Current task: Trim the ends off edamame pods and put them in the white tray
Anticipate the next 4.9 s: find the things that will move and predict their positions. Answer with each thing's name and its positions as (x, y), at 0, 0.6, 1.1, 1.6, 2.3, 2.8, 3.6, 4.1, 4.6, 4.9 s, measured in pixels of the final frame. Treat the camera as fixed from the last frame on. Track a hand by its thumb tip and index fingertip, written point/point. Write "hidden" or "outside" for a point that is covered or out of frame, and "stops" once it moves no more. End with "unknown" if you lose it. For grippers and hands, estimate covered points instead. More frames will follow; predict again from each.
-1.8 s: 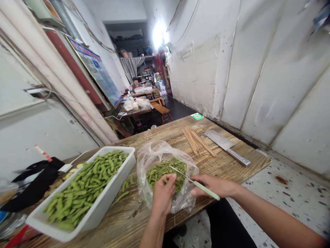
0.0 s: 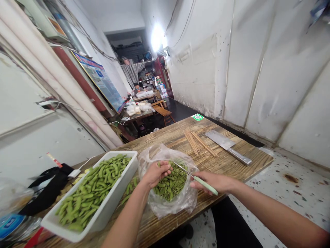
scissors with pale green handles: (196, 178) (192, 182) (195, 181) (196, 185) (200, 188) (200, 194) (201, 195) (201, 193) (197, 196) (197, 196)
green edamame pod: (168, 165) (166, 178) (166, 178) (168, 177) (75, 204) hidden hidden hidden hidden hidden
green edamame pod: hidden hidden hidden hidden hidden hidden hidden (173, 181) (176, 190) (177, 193)
left hand: (173, 165)/(170, 166) (177, 180)/(172, 179) (175, 178)/(171, 180) (171, 175)/(169, 174) (76, 194)/(78, 191) (89, 173)/(85, 164) (171, 178)/(174, 180) (177, 180)/(173, 180) (181, 185)/(177, 188) (182, 187)/(177, 190)
right hand: (190, 188)/(194, 187) (186, 192)/(195, 192) (188, 190)/(194, 190) (189, 194)/(197, 196) (194, 196)/(197, 199) (195, 201)/(196, 202) (196, 203)/(196, 201) (195, 203)/(197, 202) (192, 209)/(193, 206) (192, 209)/(194, 207)

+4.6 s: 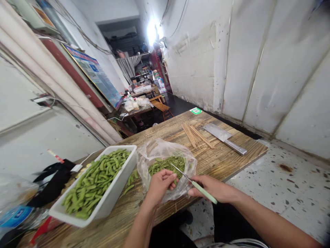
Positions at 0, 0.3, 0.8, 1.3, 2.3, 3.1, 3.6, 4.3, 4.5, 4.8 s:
green edamame pod: (174, 179) (175, 182) (175, 182) (167, 172) hidden hidden hidden hidden hidden hidden
green edamame pod: hidden hidden hidden hidden hidden (167, 170) (164, 174) (169, 174) (173, 177) (175, 179)
left hand: (178, 174)/(175, 177) (180, 176)/(175, 179) (180, 176)/(176, 179) (173, 171)/(169, 173) (164, 169)/(166, 169) (171, 167)/(169, 174) (170, 172)/(170, 173) (171, 166)/(172, 166) (175, 169)/(177, 172) (177, 172)/(178, 178)
right hand: (188, 194)/(190, 193) (189, 194)/(191, 193) (190, 191)/(191, 192) (192, 188)/(192, 191) (192, 189)/(196, 191) (191, 194)/(193, 192) (189, 190)/(196, 196) (188, 191)/(194, 194) (189, 191)/(192, 193) (188, 191)/(197, 193)

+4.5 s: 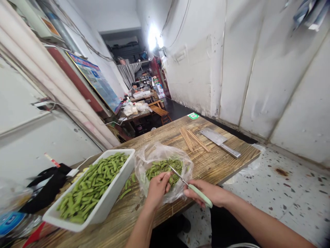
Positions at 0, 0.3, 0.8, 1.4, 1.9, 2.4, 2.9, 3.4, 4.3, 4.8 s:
scissors with pale green handles: (190, 187) (190, 187) (194, 180) (191, 182) (190, 186) (193, 185) (192, 186) (190, 189) (192, 189) (189, 183)
green edamame pod: hidden hidden hidden (166, 167) (168, 173) (164, 171) (166, 173) (77, 164) hidden hidden
left hand: (172, 172)/(174, 175) (174, 175)/(175, 180) (169, 159)/(168, 159) (170, 167)/(171, 166) (174, 171)/(170, 176) (171, 167)/(166, 173) (169, 172)/(164, 175) (80, 165)/(86, 161) (152, 172)/(153, 174) (170, 170)/(169, 172)
right hand: (185, 193)/(188, 195) (184, 192)/(193, 195) (188, 174)/(187, 184) (185, 191)/(187, 188) (183, 194)/(192, 194) (186, 184)/(192, 196) (183, 189)/(191, 196) (184, 194)/(190, 199) (187, 194)/(189, 199) (183, 193)/(186, 192)

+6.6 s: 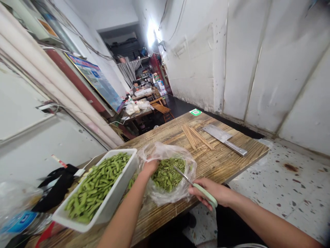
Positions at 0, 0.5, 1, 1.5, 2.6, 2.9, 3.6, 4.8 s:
green edamame pod: hidden (165, 166) (170, 173) (173, 174) (166, 172) (166, 172) (168, 176) hidden
left hand: (161, 164)/(160, 162) (168, 165)/(168, 169) (175, 171)/(176, 175) (178, 172)/(177, 177) (171, 166)/(169, 169) (170, 165)/(168, 166) (173, 172)/(168, 172) (157, 174)/(160, 169)
right hand: (188, 190)/(197, 196) (188, 191)/(195, 195) (185, 190)/(192, 193) (186, 194)/(193, 193) (186, 186)/(193, 191) (186, 186)/(194, 199) (183, 188)/(192, 193) (187, 196)/(193, 200)

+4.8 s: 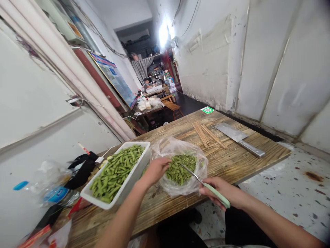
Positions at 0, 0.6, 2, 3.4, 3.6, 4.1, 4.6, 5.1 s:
green edamame pod: (169, 163) (181, 162) (177, 166) hidden hidden hidden hidden hidden
green edamame pod: hidden hidden hidden (178, 159) (181, 164) (184, 168) (184, 166) (181, 168)
left hand: (169, 167)/(172, 162) (185, 163)/(185, 161) (177, 163)/(174, 164) (182, 160)/(180, 160) (186, 165)/(183, 164) (190, 166)/(187, 168) (190, 166)/(187, 169) (186, 163)/(182, 168)
right hand: (200, 190)/(205, 194) (200, 185)/(204, 189) (201, 186)/(208, 194) (203, 183)/(209, 190) (201, 183)/(207, 189) (200, 190)/(209, 191) (200, 187)/(211, 191) (202, 183)/(208, 195)

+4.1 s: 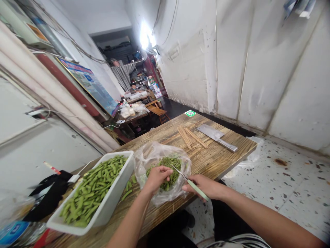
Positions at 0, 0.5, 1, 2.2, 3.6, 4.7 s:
green edamame pod: (169, 172) (168, 170) (165, 172) (98, 171) hidden hidden
left hand: (174, 170)/(172, 172) (173, 169)/(171, 172) (169, 166)/(166, 172) (102, 172)/(103, 166) (174, 174)/(173, 180) (172, 170)/(168, 174)
right hand: (182, 191)/(192, 190) (183, 188)/(193, 190) (184, 184)/(191, 195) (185, 190)/(192, 193) (183, 196)/(189, 196) (182, 191)/(190, 195)

